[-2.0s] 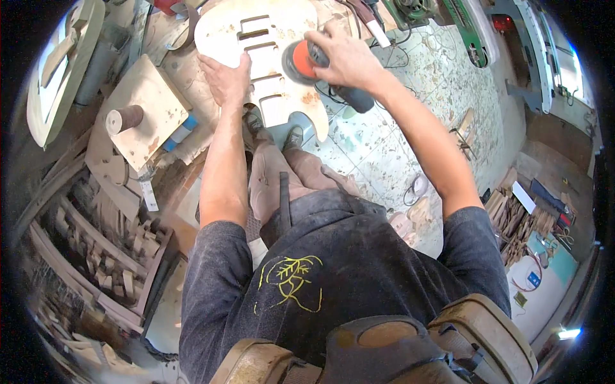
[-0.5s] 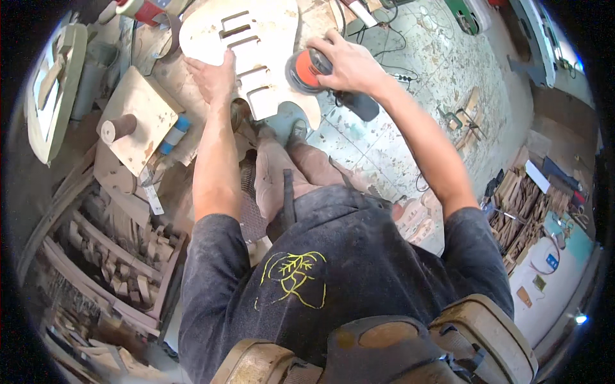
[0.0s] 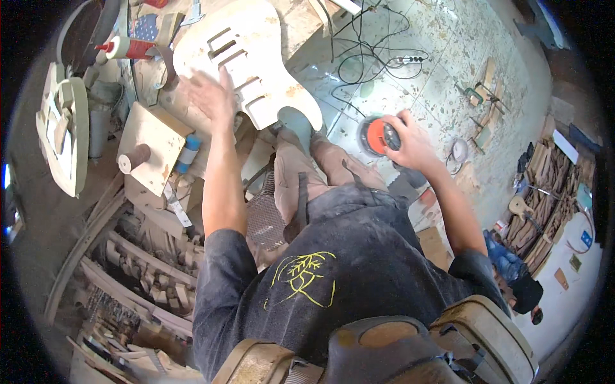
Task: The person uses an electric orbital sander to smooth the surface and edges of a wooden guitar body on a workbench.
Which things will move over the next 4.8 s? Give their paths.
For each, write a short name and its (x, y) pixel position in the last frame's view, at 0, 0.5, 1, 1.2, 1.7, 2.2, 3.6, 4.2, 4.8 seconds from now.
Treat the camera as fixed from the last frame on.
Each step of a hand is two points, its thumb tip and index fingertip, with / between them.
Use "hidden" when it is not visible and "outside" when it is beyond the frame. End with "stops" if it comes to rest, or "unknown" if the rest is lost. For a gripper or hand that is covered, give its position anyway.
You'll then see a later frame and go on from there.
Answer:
pale wooden guitar body with routed cavities: (236, 60) (238, 60) (239, 59) (239, 61) (236, 59) (238, 58) (244, 62) (246, 61) (267, 60)
orange and black orbital sander: (381, 135) (402, 143) (393, 143) (384, 140) (349, 125) (344, 126) (276, 56) (278, 37) (408, 88)
left hand: (234, 68)/(198, 68) (315, 130)/(321, 107) (304, 120)/(299, 94) (310, 135)/(311, 114) (233, 78)/(196, 76) (235, 77)/(197, 76) (222, 103)/(208, 91) (240, 76)/(206, 82) (250, 63)/(208, 51)
right hand: (389, 148)/(386, 121) (405, 155)/(415, 128) (396, 156)/(404, 128) (387, 155)/(393, 126) (355, 144)/(351, 114) (351, 143)/(341, 117) (288, 60)/(275, 31) (290, 42)/(284, 11) (413, 97)/(424, 68)

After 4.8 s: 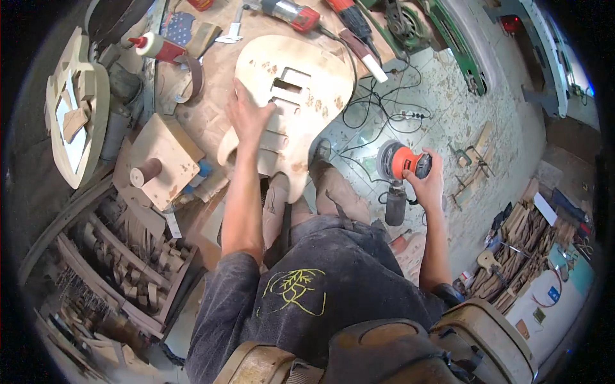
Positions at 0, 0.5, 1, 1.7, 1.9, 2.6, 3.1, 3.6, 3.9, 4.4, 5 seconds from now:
orange and black orbital sander: (405, 163) (409, 175) (372, 151) (359, 96) (370, 134) (362, 102) (353, 100) (354, 109) (352, 89) (354, 116) (355, 135)
left hand: (270, 106)/(233, 82) (283, 101)/(284, 57) (258, 83)/(246, 70) (257, 83)/(246, 74) unknown
right hand: (407, 172)/(423, 148) (412, 184)/(427, 160) (376, 165)/(381, 138) (368, 107)/(365, 78) (377, 146)/(375, 120) (369, 109)/(364, 81) (362, 107)/(359, 81) (361, 115)/(358, 87) (359, 97)/(359, 67) (362, 130)/(358, 102) (361, 150)/(363, 124)

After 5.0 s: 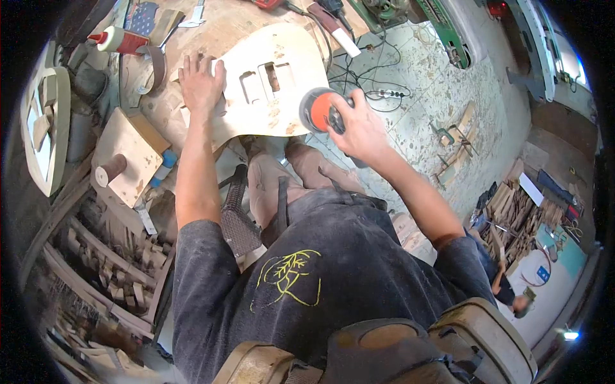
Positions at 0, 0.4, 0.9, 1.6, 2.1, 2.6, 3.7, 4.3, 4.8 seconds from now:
orange and black orbital sander: (326, 112) (337, 111) (335, 87) (333, 69) (322, 29) (292, 29) (323, 28) (315, 33) (327, 42)
right hand: (333, 128)/(333, 100) (342, 125)/(343, 97) (343, 97)/(343, 68) (339, 74)/(341, 42) (327, 29)/(327, 0) (297, 24)/outside (325, 25)/outside (322, 31)/(325, 1) (331, 44)/(340, 13)

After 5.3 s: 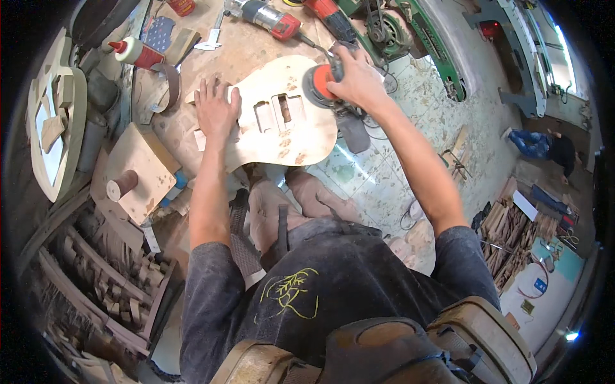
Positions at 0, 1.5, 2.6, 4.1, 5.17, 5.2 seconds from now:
orange and black orbital sander: (327, 82) (301, 58) (326, 130) (385, 169) stops
left hand: (236, 91)/(225, 84) (239, 88)/(229, 81) (238, 91)/(227, 83) (291, 97)/(266, 81) (283, 102)/(278, 103) (285, 101)/(279, 102)
right hand: (333, 82)/(340, 49) (310, 62)/(297, 33) (341, 144)/(327, 118) (388, 180)/(402, 154) (392, 181)/(409, 157) (392, 181)/(409, 157)

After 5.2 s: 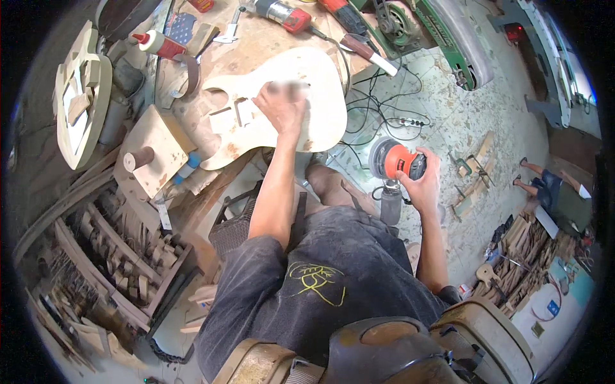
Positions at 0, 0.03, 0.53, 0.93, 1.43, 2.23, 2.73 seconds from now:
orange and black orbital sander: (399, 161) (399, 162) (395, 159) (368, 136) (320, 70) (278, 66) (276, 116)
left hand: (294, 91)/(289, 93) (296, 91)/(291, 92) (298, 111)/(301, 105) (236, 94)/(213, 90) (238, 108)/(219, 102) stops
right hand: (401, 173)/(419, 148) (401, 174)/(419, 148) (398, 172)/(415, 145) (375, 147)/(383, 116) (327, 72)/(327, 41) (286, 65)/(273, 37) (293, 121)/(269, 97)

